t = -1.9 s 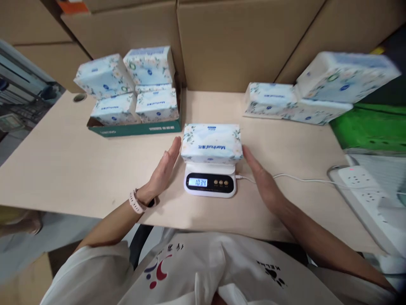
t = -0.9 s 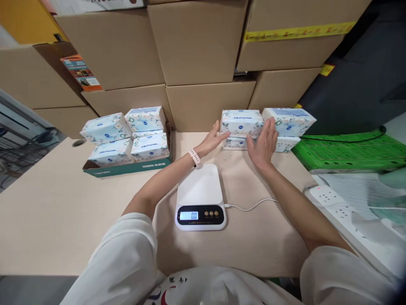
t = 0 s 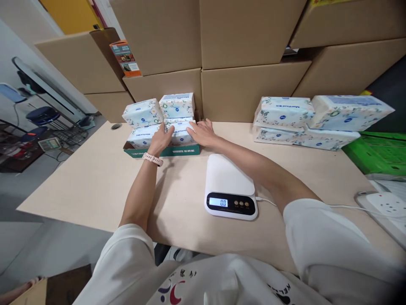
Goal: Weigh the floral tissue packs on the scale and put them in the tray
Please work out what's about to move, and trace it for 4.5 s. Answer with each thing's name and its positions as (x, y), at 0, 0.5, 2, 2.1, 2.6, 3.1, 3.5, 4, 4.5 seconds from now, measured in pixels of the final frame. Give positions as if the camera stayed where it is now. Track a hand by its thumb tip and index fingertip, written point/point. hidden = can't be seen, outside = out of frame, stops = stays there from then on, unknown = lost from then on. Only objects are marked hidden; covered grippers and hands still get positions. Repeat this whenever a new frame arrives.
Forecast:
floral tissue pack: (180, 132) (210, 133) (236, 165) stops
right hand: (185, 126)/(188, 124) (239, 139)/(228, 113) (294, 177)/(276, 163) (299, 176)/(276, 166) (302, 175)/(277, 172) (305, 175)/(275, 175) (307, 175)/(273, 182) (303, 175)/(272, 180) (289, 179)/(264, 177)

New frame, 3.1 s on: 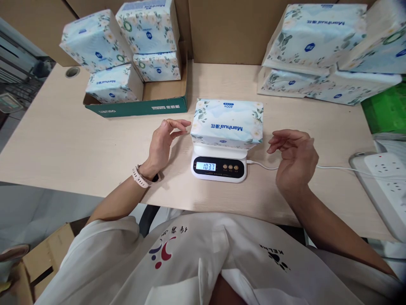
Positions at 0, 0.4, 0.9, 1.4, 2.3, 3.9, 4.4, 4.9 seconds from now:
floral tissue pack: (227, 124) (227, 124) (227, 124) (227, 123) (356, 104) (342, 112) stops
floral tissue pack: (95, 41) (95, 41) (95, 41) (95, 41) (95, 41) (94, 45) (69, 8) (227, 120)
left hand: (158, 110)/(183, 133) (159, 110)/(183, 135) (159, 110)/(182, 136) (161, 112)/(184, 132) (349, 102)/(317, 97) (90, 70)/(82, 56) outside (196, 152)/(196, 98)
right hand: (313, 134)/(273, 135) (317, 134)/(269, 144) (311, 133)/(268, 142) (290, 140)/(260, 138) (402, 99)/(395, 94) (121, 57)/(124, 38) unknown

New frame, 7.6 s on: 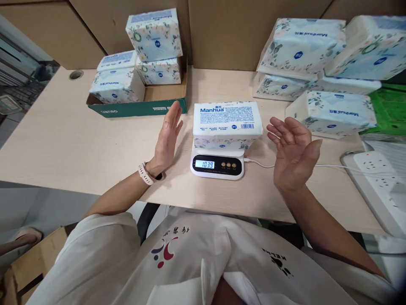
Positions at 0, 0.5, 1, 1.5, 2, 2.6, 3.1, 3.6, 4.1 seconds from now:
floral tissue pack: (227, 125) (227, 125) (225, 125) (251, 109) (282, 96) (289, 100) stops
floral tissue pack: (117, 86) (117, 86) (117, 86) (117, 86) (117, 86) (124, 86) (129, 89) (133, 87) (207, 98)
left hand: (162, 124)/(179, 101) (186, 143)/(183, 106) (196, 154)/(182, 104) (224, 135)/(208, 62) (274, 109)/(263, 71) (118, 60)/(97, 44) (103, 80)/(101, 79) (105, 64)/(119, 83) (168, 72)/(185, 98)
right hand: (320, 136)/(280, 120) (306, 136)/(273, 119) (278, 142)/(264, 118) (281, 142)/(284, 110) (274, 132)/(282, 109) (270, 131)/(273, 117) (186, 90)/(178, 86) unknown

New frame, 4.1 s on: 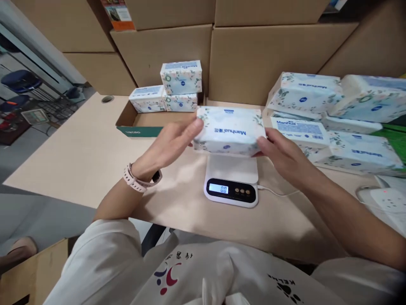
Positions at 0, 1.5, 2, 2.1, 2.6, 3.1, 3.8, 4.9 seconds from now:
floral tissue pack: (229, 130) (242, 152) (242, 152) (242, 152) (242, 152) (242, 152) (238, 151) (374, 129)
left hand: (206, 115)/(208, 129) (194, 146)/(205, 127) (189, 149)/(206, 129) unknown
right hand: (251, 134)/(244, 134) (285, 184)/(286, 148) unknown

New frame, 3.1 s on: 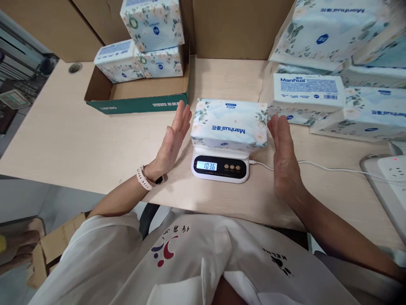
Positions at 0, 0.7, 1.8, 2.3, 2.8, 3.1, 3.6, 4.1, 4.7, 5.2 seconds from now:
floral tissue pack: (229, 125) (228, 123) (401, 83) (379, 84) stops
floral tissue pack: (153, 23) (153, 23) (153, 23) (153, 23) (151, 19) (202, 84) (230, 121) (231, 118) stops
left hand: (162, 128)/(186, 99) (174, 128)/(186, 100) outside/(389, 44) unknown
right hand: (274, 165)/(284, 119) (265, 157)/(279, 114) (399, 116)/outside (295, 46)/(259, 41) outside (250, 77)/(216, 75) (276, 147)/(275, 114) (294, 165)/(305, 122) (288, 163)/(289, 124) (293, 166)/(286, 126)

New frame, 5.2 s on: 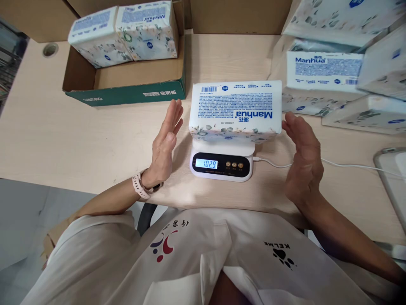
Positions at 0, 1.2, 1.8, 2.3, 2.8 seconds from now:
floral tissue pack: (235, 110) (235, 110) (235, 110) (273, 88) (366, 24)
left hand: (170, 130)/(180, 98) (176, 132)/(182, 99) (176, 137)/(179, 100) (210, 128)/(233, 78) (300, 69)/(301, 21)
right hand: (306, 168)/(302, 120) (300, 166)/(302, 119) (290, 163)/(299, 113) (294, 131)/(355, 46) (364, 49)/(394, 4)

